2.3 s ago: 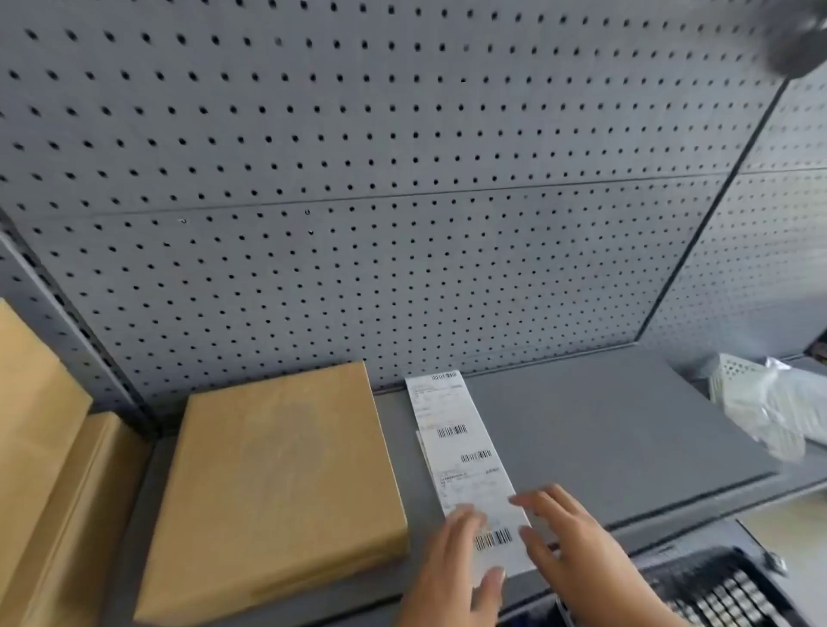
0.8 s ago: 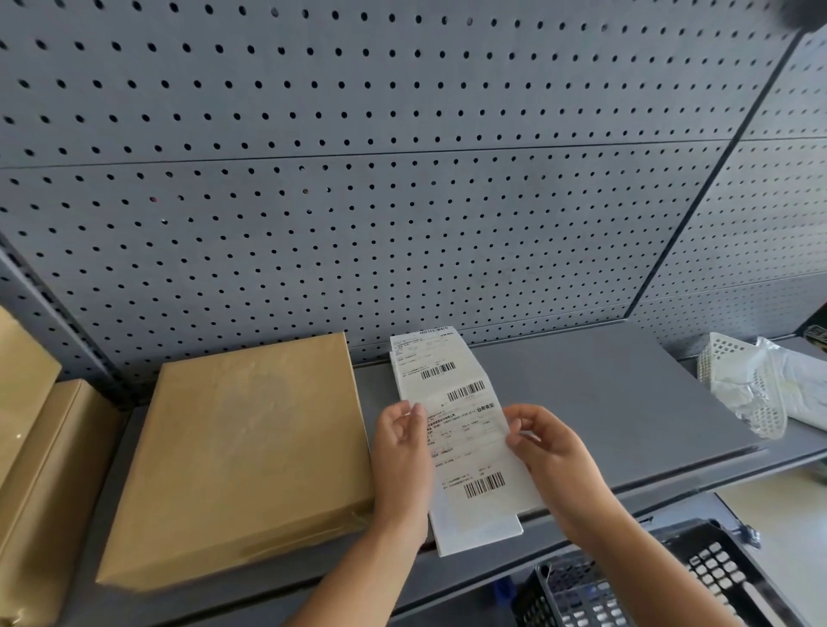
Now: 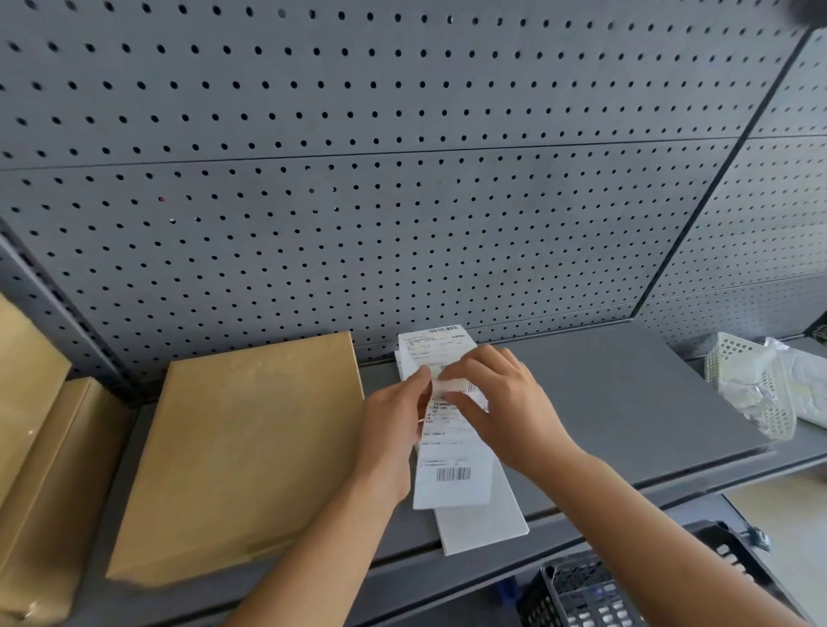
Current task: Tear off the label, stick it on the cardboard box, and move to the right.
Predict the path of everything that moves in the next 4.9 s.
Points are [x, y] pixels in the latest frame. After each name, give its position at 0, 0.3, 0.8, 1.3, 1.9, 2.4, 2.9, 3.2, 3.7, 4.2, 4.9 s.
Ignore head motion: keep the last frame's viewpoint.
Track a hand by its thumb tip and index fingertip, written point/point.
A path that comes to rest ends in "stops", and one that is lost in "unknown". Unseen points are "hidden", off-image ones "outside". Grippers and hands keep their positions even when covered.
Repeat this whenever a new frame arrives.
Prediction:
white shipping label: [452, 446] [447, 434] [449, 434] [459, 403] [526, 324] [472, 345] [274, 384] [223, 385] [230, 420] [239, 428] [225, 434]
label backing paper strip: [437, 384] [433, 380] [442, 382] [443, 372] [479, 395] [437, 444] stops
left hand: [430, 375]/[453, 380] [433, 377]/[447, 381] [445, 362]/[457, 379] [449, 385]/[453, 383] [440, 405]/[450, 409] [392, 382]/[407, 375] [292, 354]/[308, 358] [217, 360]/[237, 363] [220, 396]/[231, 417] [230, 406]/[214, 397] [244, 403]/[247, 360]
right hand: [451, 395]/[445, 379] [453, 388]/[447, 382] [481, 383]/[473, 383] [524, 358]/[514, 360] [602, 280]/[585, 273] [527, 275]/[511, 256] [328, 295]/[296, 269] [303, 331]/[297, 330] [289, 389]/[284, 398] [289, 394]/[297, 370] [254, 408]/[265, 370]

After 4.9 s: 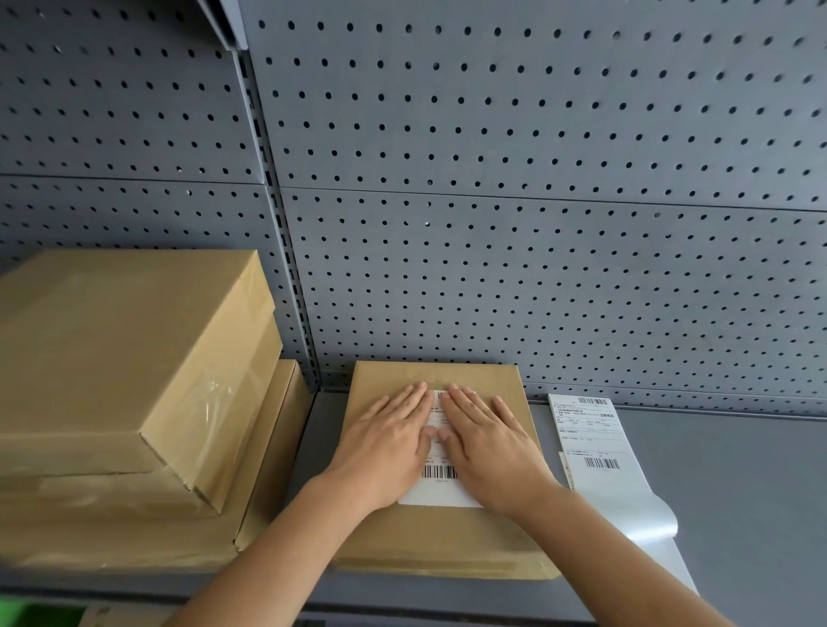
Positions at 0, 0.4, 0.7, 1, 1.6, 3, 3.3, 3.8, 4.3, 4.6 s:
flat brown cardboard box: [442, 465] [442, 465] [442, 465] [442, 465] [442, 465] [571, 431] [744, 449] outside [818, 489] [806, 489]
white shipping label: [438, 450] [442, 443] [442, 443] [442, 443] [442, 443] [587, 416] [775, 439] outside outside outside
left hand: [433, 419]/[433, 377] [419, 418]/[415, 374] [435, 459]/[439, 406] [435, 463]/[435, 411] [428, 524]/[425, 507] [507, 456]/[490, 425] [706, 485]/[675, 445] outside/[776, 478] [823, 504]/[737, 461] [745, 409]/[695, 370]
right hand: [445, 427]/[444, 389] [469, 425]/[478, 385] [440, 465]/[440, 414] [455, 472]/[454, 422] [439, 537]/[439, 494] [695, 487]/[674, 462] outside outside outside outside

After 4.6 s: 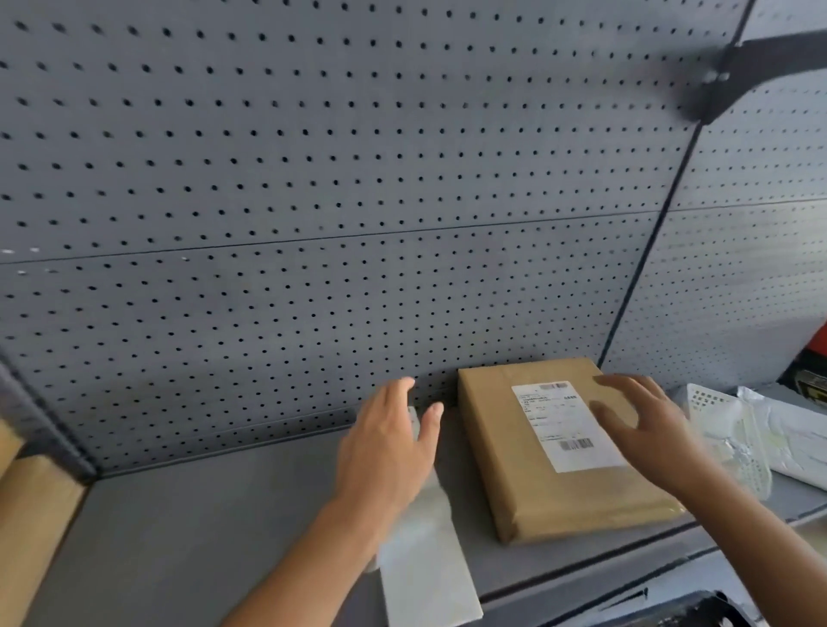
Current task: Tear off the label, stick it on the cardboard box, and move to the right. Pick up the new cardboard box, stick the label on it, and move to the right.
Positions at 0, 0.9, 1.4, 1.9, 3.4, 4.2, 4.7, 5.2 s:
label backing paper strip: [420, 511] [420, 511] [420, 511] [420, 511] [420, 511] [427, 497] [421, 483] [388, 523]
white shipping label: [389, 439] [389, 439] [389, 439] [389, 439] [389, 439] [389, 439] [389, 439] [405, 417]
brown cardboard box: outside outside outside outside [221, 517] [198, 523] stops
left hand: [438, 397]/[415, 372] outside outside outside [104, 551]/[86, 582] [299, 484]/[302, 458] [369, 476]/[375, 479] [376, 458]/[387, 454]
right hand: [592, 404]/[595, 382] outside outside outside [303, 508]/[297, 478] [441, 531]/[444, 493] [422, 488]/[417, 475] [372, 505]/[383, 489]

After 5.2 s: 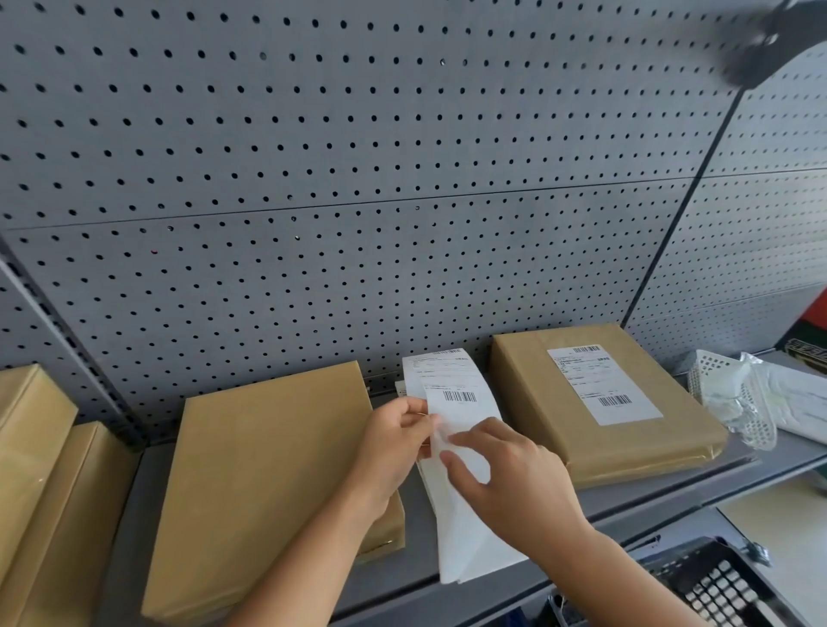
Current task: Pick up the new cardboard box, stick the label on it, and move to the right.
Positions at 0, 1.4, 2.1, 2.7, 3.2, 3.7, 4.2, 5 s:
label backing paper strip: [455, 472] [458, 442] [441, 457] [463, 471] [459, 466] [458, 469] [463, 459] [467, 428]
white shipping label: [446, 380] [437, 373] [448, 387] [433, 388] [443, 391] [438, 385] [467, 345] [463, 313]
left hand: [434, 415]/[443, 411] [438, 448]/[428, 389] [440, 412]/[419, 369] [443, 421]/[415, 375] [443, 426]/[418, 378] [436, 412]/[415, 378] [442, 416]/[429, 399] [447, 414]/[440, 431]
right hand: [446, 454]/[448, 442] [466, 380]/[468, 386] [446, 427]/[450, 402] [473, 397]/[468, 397] [476, 366]/[470, 369] [465, 383]/[457, 383] [489, 312]/[481, 313] [498, 296]/[478, 296]

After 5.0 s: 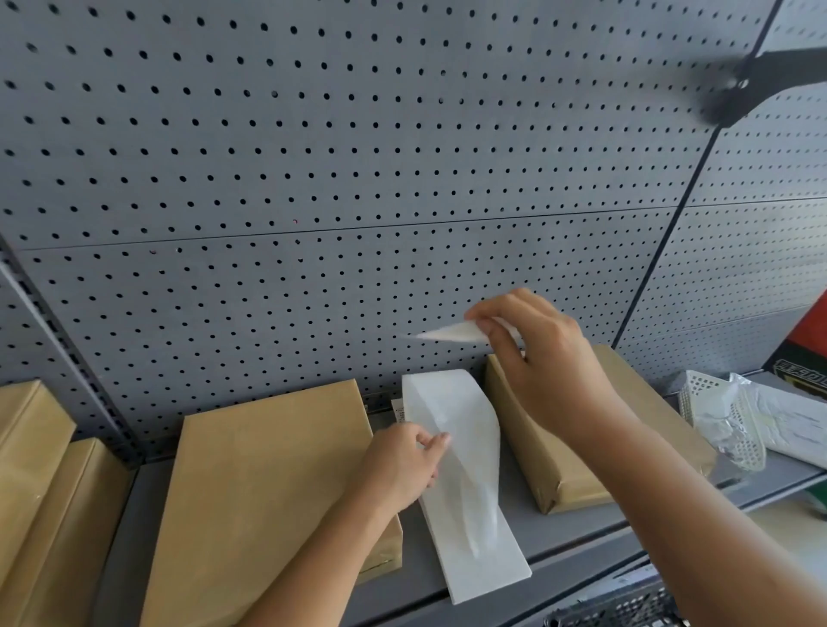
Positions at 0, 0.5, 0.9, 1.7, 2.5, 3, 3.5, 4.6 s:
white shipping label: [459, 334] [368, 397] [299, 441] [259, 475] [261, 480] [253, 486] [258, 476] [258, 476]
left hand: [443, 433]/[436, 449] [350, 395]/[371, 399] [281, 426]/[298, 423] [249, 459]/[240, 452] [249, 456]/[227, 432] [264, 453]/[263, 413] [230, 453]/[225, 411] [248, 555]/[263, 482]
right hand: [492, 319]/[474, 319] [402, 443]/[390, 433] [344, 424]/[333, 416] [305, 443]/[304, 442] [309, 446]/[317, 427] [272, 456]/[273, 424] [296, 447]/[303, 412] [247, 563]/[258, 491]

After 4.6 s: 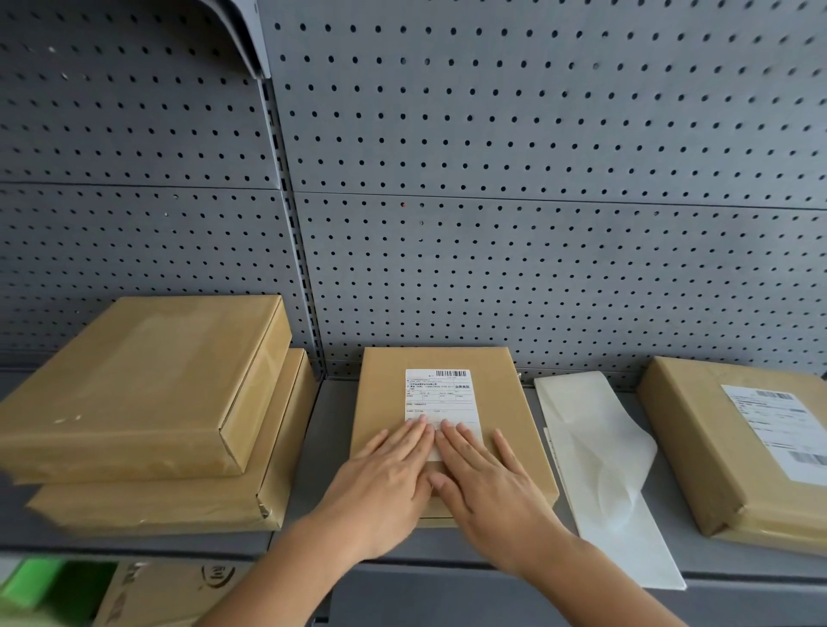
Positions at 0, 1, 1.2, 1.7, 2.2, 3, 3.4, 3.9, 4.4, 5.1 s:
white shipping label: [439, 407] [443, 415] [444, 416] [565, 367] outside [826, 395] [788, 371] [788, 371] hidden hidden
brown cardboard box: [446, 429] [446, 431] [446, 432] [555, 388] [805, 408] [795, 413] [752, 396] [752, 396] hidden hidden
taped brown cardboard box: [152, 378] [152, 378] [152, 378] [152, 378] [152, 378] [152, 378] [152, 378] [152, 378] [152, 378] [197, 383]
left hand: [438, 466]/[438, 415] [380, 442]/[367, 436] [382, 445]/[379, 438] [497, 395]/[498, 380] [781, 408]/[750, 405] [797, 416]/[753, 420] [668, 330]/[636, 326] [317, 298]/[304, 300] [0, 366]/outside [83, 379]/[83, 402]
right hand: [435, 472]/[435, 421] [515, 448]/[524, 428] [515, 450]/[515, 435] [684, 412]/[683, 402] outside outside outside [509, 312]/[505, 291] [248, 350]/[268, 316] [287, 371]/[281, 358]

